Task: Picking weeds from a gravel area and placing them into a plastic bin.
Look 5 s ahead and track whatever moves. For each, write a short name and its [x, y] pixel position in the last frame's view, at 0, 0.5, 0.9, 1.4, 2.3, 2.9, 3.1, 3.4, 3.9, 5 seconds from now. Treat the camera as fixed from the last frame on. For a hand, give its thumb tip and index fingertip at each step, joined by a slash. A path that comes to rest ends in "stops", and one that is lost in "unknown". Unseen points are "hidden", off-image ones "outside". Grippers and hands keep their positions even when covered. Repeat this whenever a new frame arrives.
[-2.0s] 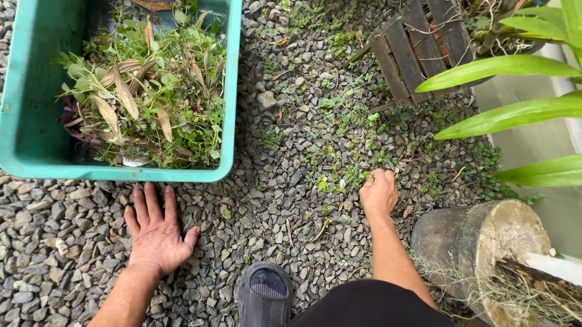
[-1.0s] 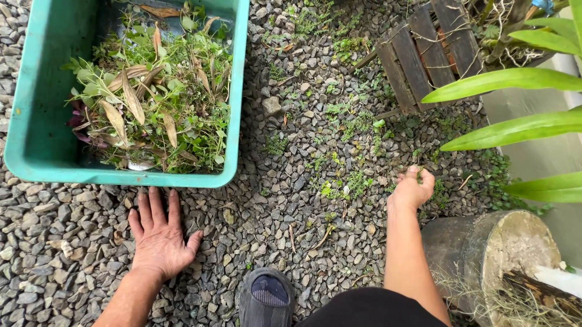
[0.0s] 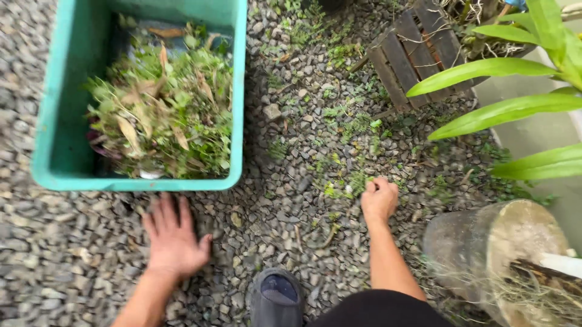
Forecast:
handful of small green weeds: hidden hidden [372, 187] [367, 188] [366, 187] [336, 181] [326, 179] [362, 164] hidden [340, 127]
left hand: [212, 236]/[188, 193] [272, 193]/[277, 142] [266, 190]/[275, 152] stops
right hand: [369, 184]/[374, 182] [370, 181]/[375, 175] [375, 192]/[372, 190] [364, 193]/[366, 190] [357, 189]/[357, 187] [314, 182]/[324, 175] [324, 180]/[325, 177] [352, 164]/[352, 164] [314, 166]/[319, 154] [335, 128]/[333, 129]

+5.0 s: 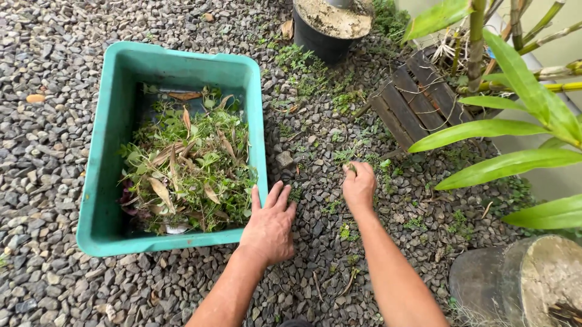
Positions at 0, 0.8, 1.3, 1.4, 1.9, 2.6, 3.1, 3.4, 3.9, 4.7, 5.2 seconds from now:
handful of small green weeds: [351, 167] [347, 149] [335, 150] [313, 155] [317, 160] hidden hidden hidden hidden hidden hidden
small bunch of green weeds: hidden hidden hidden hidden hidden hidden hidden hidden hidden [420, 172] [397, 171]
left hand: [283, 239]/[289, 202] [285, 239]/[290, 203] [285, 238]/[289, 203] [284, 239]/[288, 204] [283, 237]/[288, 203] [276, 222]/[279, 178] [279, 221]/[262, 177] [277, 222]/[260, 176] [276, 226]/[264, 180] [274, 224]/[262, 174] [273, 225]/[259, 174]
right hand: [346, 169]/[345, 169] [348, 145]/[347, 145] [332, 155]/[330, 148] [308, 158]/[314, 150] [311, 161]/[312, 161] [297, 192]/[298, 176] [297, 201]/[297, 197] [320, 202]/[319, 202] [294, 179]/[296, 163] [415, 170]/[417, 167] [397, 177]/[399, 171]

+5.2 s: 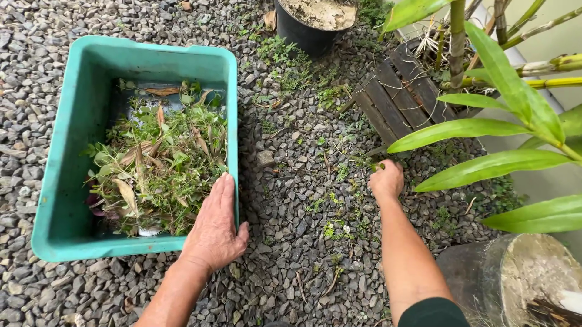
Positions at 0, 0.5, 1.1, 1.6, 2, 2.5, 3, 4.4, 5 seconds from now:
broad-leaved grey-green weed: hidden hidden hidden hidden hidden hidden hidden [334, 166] [95, 179]
small bunch of green weeds: [378, 166] [341, 167] [355, 157] [339, 170] hidden hidden hidden hidden hidden
right hand: [378, 172]/[381, 166] [338, 177]/[342, 166] [356, 166]/[360, 152] [341, 170]/[339, 168] [289, 171]/[289, 161] [379, 168]/[379, 156] [420, 161]/[424, 156] [337, 173]/[336, 172] [372, 186]/[381, 179]

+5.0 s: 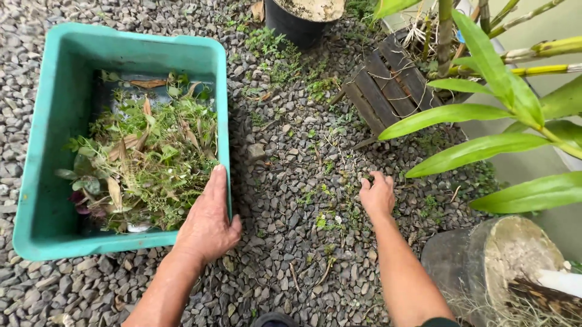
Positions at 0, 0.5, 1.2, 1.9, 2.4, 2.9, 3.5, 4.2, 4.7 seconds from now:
pinch of thin weeds: hidden hidden hidden hidden hidden hidden [390, 205] [409, 180] [404, 189]
left hand: [235, 218]/[217, 161] [238, 218]/[222, 162] [238, 215]/[221, 158] [235, 216]/[215, 160] [240, 213]/[222, 157] [240, 207]/[221, 154] [236, 210]/[216, 155] [235, 212]/[215, 157] [231, 212]/[211, 156]
right hand: [364, 181]/[372, 174] [359, 181]/[365, 182] [403, 191]/[404, 184] [401, 189]/[401, 187] [443, 177]/[443, 177] [437, 168]/[436, 169] [384, 205]/[389, 203] [415, 177]/[416, 176] [400, 193]/[410, 186]

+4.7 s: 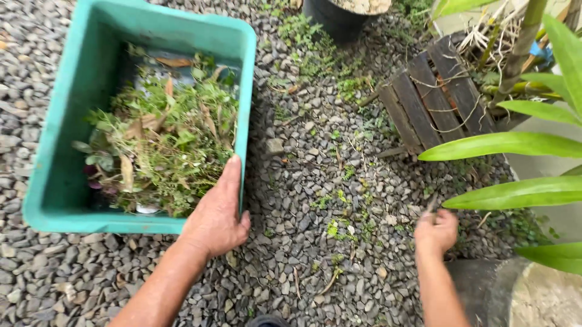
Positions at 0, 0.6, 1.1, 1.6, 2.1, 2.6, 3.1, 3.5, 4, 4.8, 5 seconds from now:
left hand: [246, 213]/[232, 152] [239, 216]/[228, 155] [237, 214]/[231, 152] [237, 208]/[231, 148] [242, 203]/[234, 145] [240, 202]/[231, 144] [239, 209]/[233, 146] [238, 211]/[230, 148] stops
right hand: [425, 213]/[437, 207] [323, 144]/[331, 131] [365, 124]/[382, 110] [362, 128]/[359, 128] [415, 122]/[418, 120] [374, 119]/[371, 119] [331, 126]/[338, 128] [357, 125]/[366, 124] [348, 121]/[355, 121] [268, 101]/[268, 95] [277, 100]/[273, 96]

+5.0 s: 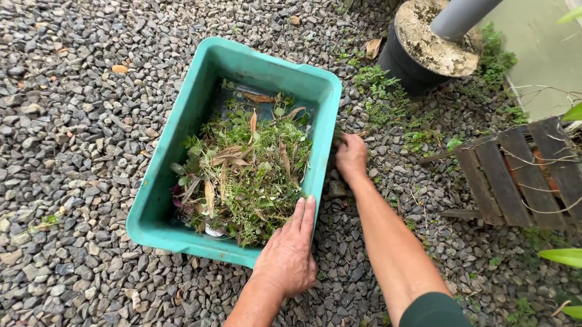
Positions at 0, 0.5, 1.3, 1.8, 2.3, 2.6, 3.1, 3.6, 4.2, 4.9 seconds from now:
long-stemmed leafy weed sprig: hidden [410, 103] [172, 142] [172, 142] [172, 142] [172, 142] [172, 142] [172, 142] [172, 142] hidden
left hand: [305, 260]/[307, 196] [305, 259]/[306, 195] [305, 261]/[307, 197] [304, 259]/[307, 195] [304, 258]/[306, 195] [304, 260]/[305, 194] [305, 260]/[307, 195] [303, 257]/[305, 194] [303, 260]/[305, 192] [314, 262]/[315, 216]
right hand: [343, 142]/[339, 138] [376, 112]/[374, 116] [339, 162]/[346, 157] [362, 156]/[371, 154] [365, 154]/[370, 149] [382, 148]/[383, 147] [371, 180]/[376, 171] [376, 175]/[376, 173] [381, 199]/[397, 193] [319, 215]/[323, 197]

